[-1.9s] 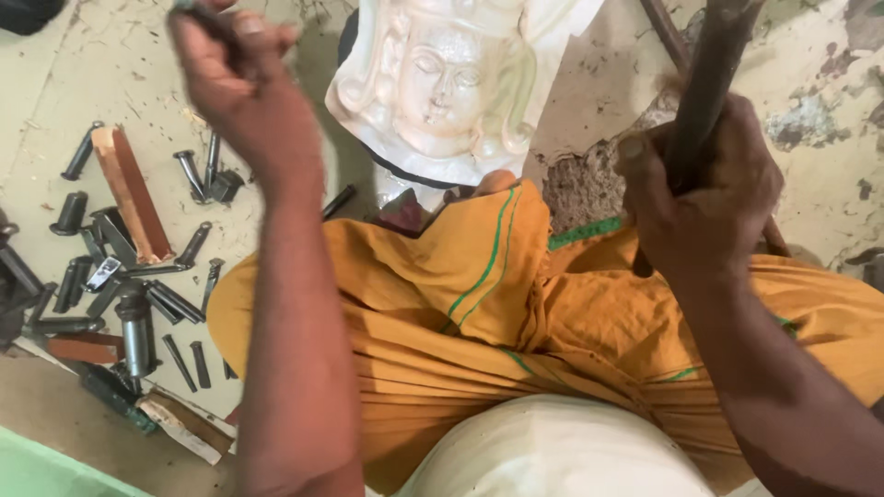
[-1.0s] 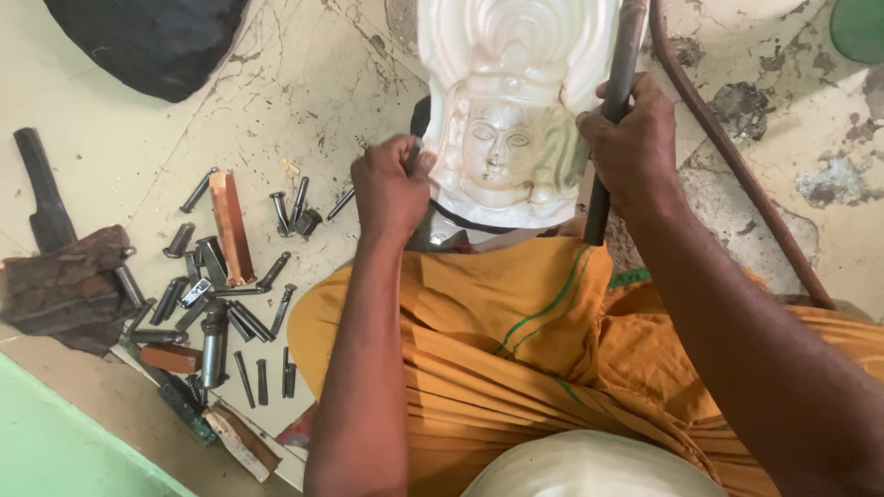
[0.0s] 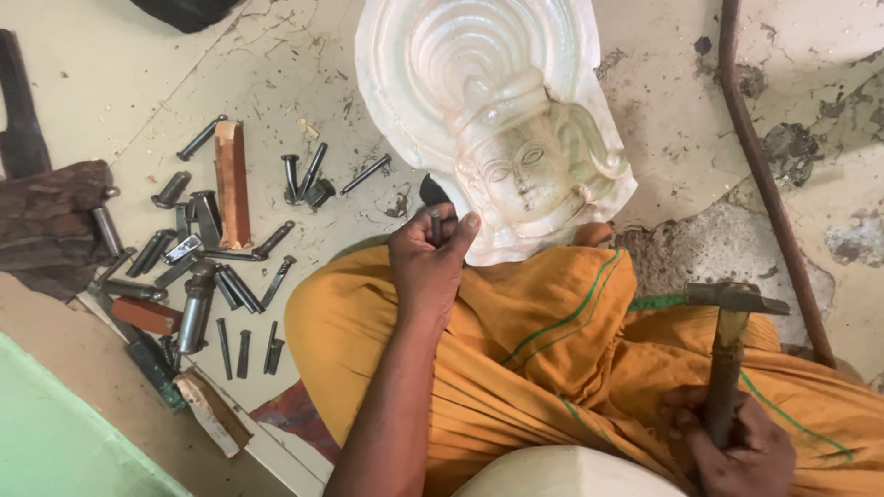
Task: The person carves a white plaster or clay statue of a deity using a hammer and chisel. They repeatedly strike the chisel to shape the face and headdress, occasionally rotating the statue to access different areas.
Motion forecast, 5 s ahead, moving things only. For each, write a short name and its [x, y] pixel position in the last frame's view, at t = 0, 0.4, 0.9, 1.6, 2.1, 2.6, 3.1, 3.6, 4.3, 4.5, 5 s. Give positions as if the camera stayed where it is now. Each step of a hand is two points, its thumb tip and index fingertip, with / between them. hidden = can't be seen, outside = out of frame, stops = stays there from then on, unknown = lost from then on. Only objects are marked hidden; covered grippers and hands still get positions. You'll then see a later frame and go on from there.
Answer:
white embossed deity face: [490, 110] [487, 106] [494, 103] [491, 96] [496, 97] [497, 96] [498, 95] [503, 101] [509, 119] [509, 119] [508, 127]
wooden-handled hammer: [727, 359] [723, 357] [721, 349] [719, 333] [724, 329] [714, 332] [710, 335] [700, 332] [701, 348] [686, 341] [686, 341]
slim steel chisel: [437, 225] [431, 223] [432, 217] [442, 211] [451, 210] [450, 205] [448, 205] [448, 205] [349, 232] [350, 242] [376, 225]
left hand: [473, 216]/[465, 214] [472, 212]/[461, 210] [475, 208]/[464, 205] [478, 200]/[466, 216] [481, 200]/[464, 221] [481, 200]/[463, 220] [482, 198]/[462, 223] [483, 202]/[464, 220] [386, 196]/[389, 196] [395, 193]/[389, 188] [430, 152]/[433, 129]
right hand: [684, 414]/[683, 398] [678, 402]/[674, 388] [684, 401]/[679, 382] [677, 381]/[682, 355] [680, 376]/[689, 348] [672, 374]/[678, 352] [668, 376]/[677, 355] [670, 376]/[683, 340] [690, 344]/[703, 301] [661, 265]/[687, 222] [372, 0]/outside

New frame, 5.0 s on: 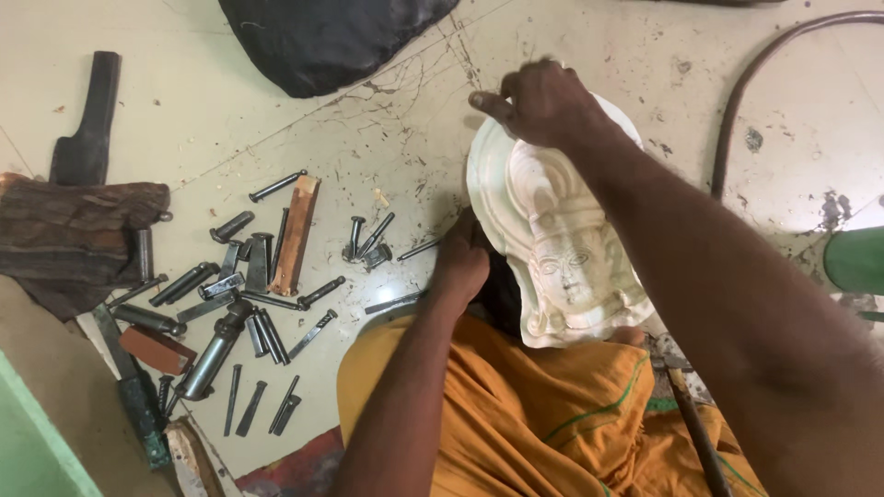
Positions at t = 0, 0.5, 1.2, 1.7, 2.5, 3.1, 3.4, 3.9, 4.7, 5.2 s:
white embossed deity face: [557, 221] [554, 210] [623, 265] outside outside outside outside outside outside outside
left hand: [489, 230]/[489, 210] [489, 201]/[501, 199] [510, 177]/[487, 159] [839, 369]/[861, 265] outside outside outside outside outside outside
right hand: [476, 97]/[512, 104] [487, 89]/[500, 98] [668, 89]/[672, 133] outside outside outside outside outside outside outside

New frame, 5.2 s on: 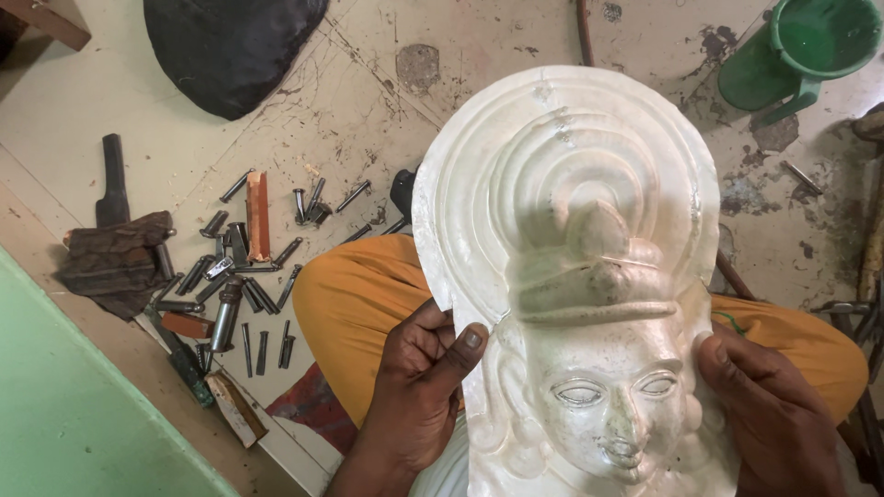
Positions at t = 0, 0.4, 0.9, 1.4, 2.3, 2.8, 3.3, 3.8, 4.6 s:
white embossed deity face: [580, 283] [582, 266] [577, 248] [678, 168] [388, 74] [375, 106] [386, 107] [383, 104] [357, 103]
left hand: [482, 330]/[487, 318] [471, 340]/[449, 352] [463, 333]/[459, 326] [432, 182]/[429, 153] [297, 122]/[328, 98] [394, 147]/[382, 129] [398, 146]/[360, 136] [392, 131]/[337, 132] [386, 150]/[342, 136]
right hand: [705, 340]/[658, 336] [714, 343]/[656, 325] [711, 342]/[668, 341] [739, 270]/[717, 274] [480, 144]/[481, 126] [426, 218]/[424, 170] [478, 214]/[464, 184] [484, 192]/[466, 173] [577, 207]/[584, 188]

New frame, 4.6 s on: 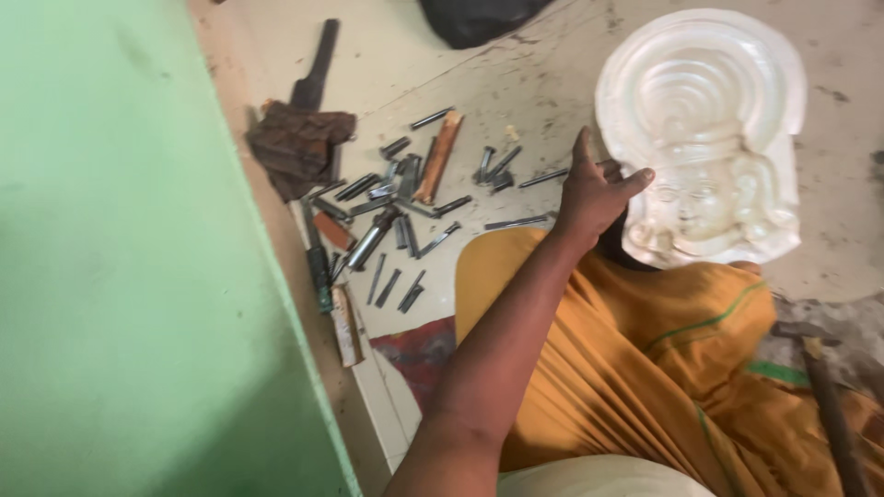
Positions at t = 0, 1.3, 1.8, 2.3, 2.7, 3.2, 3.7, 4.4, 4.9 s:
white embossed deity face: [702, 141] [707, 160] stops
wooden-handled hammer: [826, 407] [826, 407] [826, 407] [826, 407] [826, 407] [794, 374] [803, 388] outside outside
round-headed steel punch: [362, 188] [362, 188] [362, 188] [362, 188] [368, 173] [401, 163] [454, 168] [683, 168] [704, 193]
left hand: [646, 176]/[593, 130] [382, 244]/[382, 252] [385, 249]/[385, 249] [365, 242]/[362, 237] [366, 189]/[368, 170] [412, 172]/[396, 140] [462, 182]/[453, 137] [675, 179]/[690, 162] [704, 188]/[711, 182]

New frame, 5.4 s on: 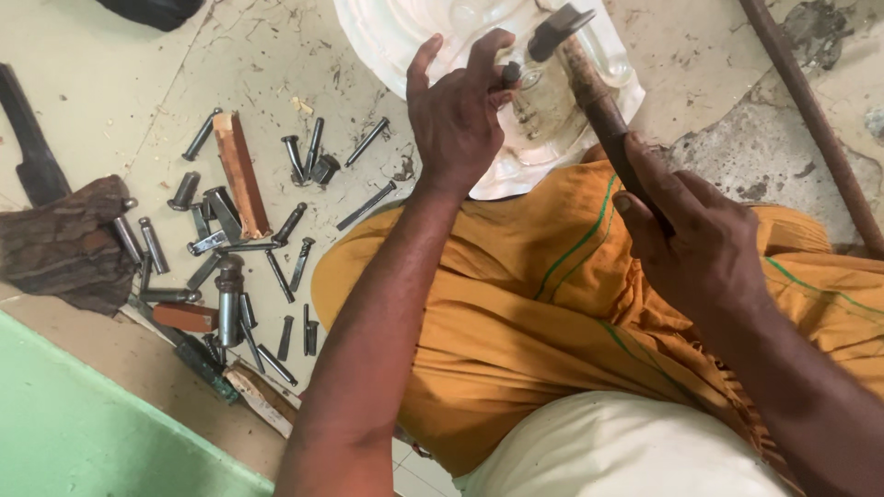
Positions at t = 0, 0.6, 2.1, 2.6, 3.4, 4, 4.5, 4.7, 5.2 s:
wooden-handled hammer: [608, 121] [610, 129] [620, 123] [627, 124] [580, 143] [602, 144] [611, 143] [577, 147] [580, 149]
round-headed steel punch: [510, 75] [520, 84] [521, 73] [524, 72] [506, 82] [508, 93] [507, 92] [498, 102] [499, 102]
left hand: [499, 76]/[506, 35] [527, 79]/[509, 33] [499, 87]/[509, 49] [502, 80]/[513, 54] [491, 97]/[504, 60] [498, 92]/[503, 55] [495, 92]/[501, 62] [494, 89]/[505, 65] [492, 89]/[503, 58]
right hand: [622, 202]/[633, 140] [621, 205]/[637, 145] [622, 197]/[640, 142] [627, 198]/[647, 154] [600, 217]/[599, 169] [611, 212]/[633, 155] [620, 205]/[635, 155] [600, 225]/[609, 170] [605, 222]/[614, 168]

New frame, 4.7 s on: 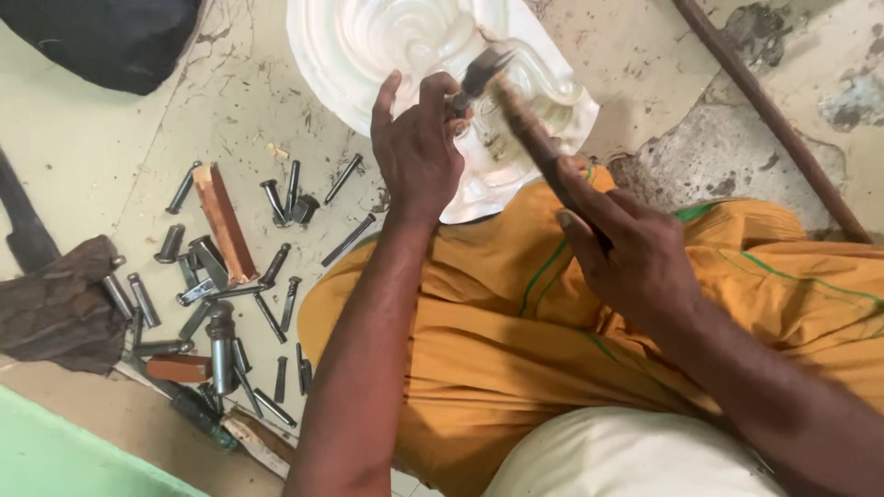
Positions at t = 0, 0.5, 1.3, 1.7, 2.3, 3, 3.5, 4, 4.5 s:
wooden-handled hammer: [536, 144] [538, 145] [542, 147] [536, 139] [539, 141] [635, 131] [569, 99] [528, 103] [521, 100]
round-headed steel punch: [454, 106] [456, 107] [459, 110] [462, 82] [456, 101] [470, 87] [463, 64] [469, 67] [473, 54]
left hand: [454, 93]/[459, 69] [452, 93]/[456, 63] [454, 97]/[459, 69] [453, 107]/[456, 75] [452, 96]/[453, 62] [479, 82]/[475, 51] [474, 67]/[462, 37] [475, 65]/[463, 24] [486, 74]/[463, 30]
right hand: [567, 217]/[569, 163] [571, 214]/[572, 161] [567, 218]/[569, 161] [565, 219]/[558, 166] [565, 212]/[565, 154] [617, 199]/[657, 128] [581, 167]/[597, 103] [550, 176]/[550, 118] [532, 164]/[524, 99]

